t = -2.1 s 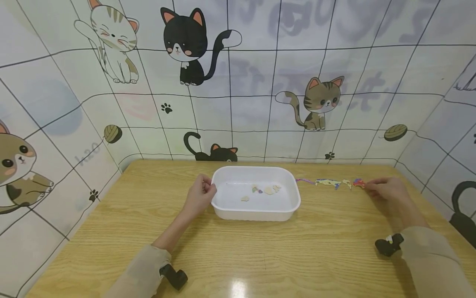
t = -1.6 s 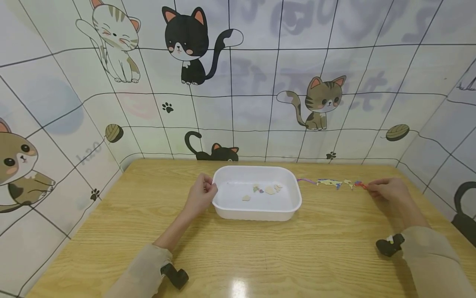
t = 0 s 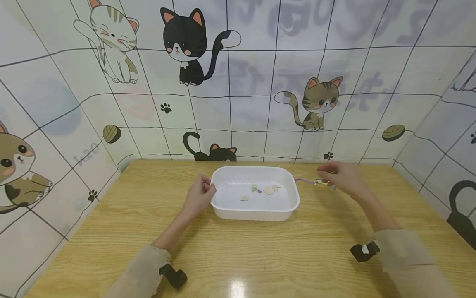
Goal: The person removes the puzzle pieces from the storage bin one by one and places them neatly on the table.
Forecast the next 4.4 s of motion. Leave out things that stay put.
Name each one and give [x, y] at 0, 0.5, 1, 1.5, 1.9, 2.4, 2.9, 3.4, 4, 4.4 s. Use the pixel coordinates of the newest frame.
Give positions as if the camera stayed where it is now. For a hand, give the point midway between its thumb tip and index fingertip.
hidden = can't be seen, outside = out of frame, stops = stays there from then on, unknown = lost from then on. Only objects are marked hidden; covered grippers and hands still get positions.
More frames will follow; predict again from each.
green and purple puzzle piece: [257, 190] [257, 190] [257, 190] [257, 190] [257, 190] [255, 190] [253, 192] [253, 182] [270, 175] [287, 173]
right hand: [321, 172] [301, 171] [279, 175] [265, 184] [263, 189] [262, 191] [259, 192] [259, 184] [276, 174] [294, 172]

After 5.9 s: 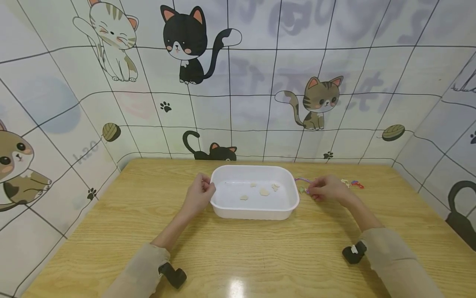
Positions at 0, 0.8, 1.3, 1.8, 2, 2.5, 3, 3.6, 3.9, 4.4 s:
right hand: [311, 192] [311, 184] [302, 176] [280, 176] [269, 180] [253, 186] [248, 191] [249, 197] stops

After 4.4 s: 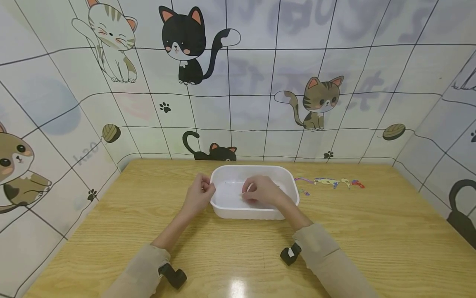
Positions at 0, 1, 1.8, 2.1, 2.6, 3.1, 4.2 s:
small green puzzle piece with beige back: [242, 195] [247, 186] [280, 176] [295, 173] [310, 182] [315, 190] [315, 193]
right hand: [247, 196] [251, 186] [286, 177] [302, 176] [317, 184] [321, 192] [322, 189]

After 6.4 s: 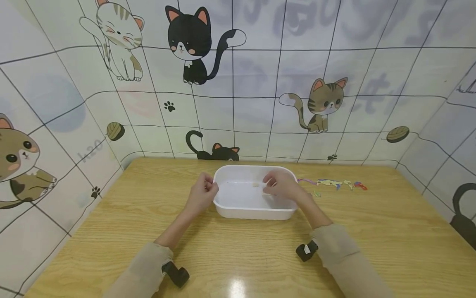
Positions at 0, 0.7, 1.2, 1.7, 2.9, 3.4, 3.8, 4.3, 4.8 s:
cream puzzle piece with dark markings: [266, 192] [265, 191] [263, 189] [260, 189] [274, 177] [295, 177] [315, 182] [328, 192] [328, 195]
right hand: [268, 187] [269, 192] [265, 189] [264, 188] [282, 177] [303, 176] [323, 181] [336, 191] [337, 195]

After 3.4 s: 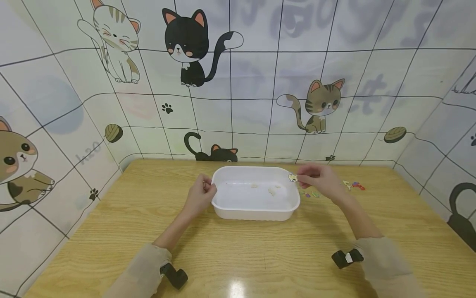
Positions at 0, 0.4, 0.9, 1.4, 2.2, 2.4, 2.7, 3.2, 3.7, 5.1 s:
cream puzzle piece with dark markings: [293, 178] [313, 183] [327, 192] [326, 196] stops
right hand: [301, 177] [321, 182] [334, 192] [335, 195] [335, 195] [333, 193] [327, 188] [310, 183] [289, 181] [259, 184]

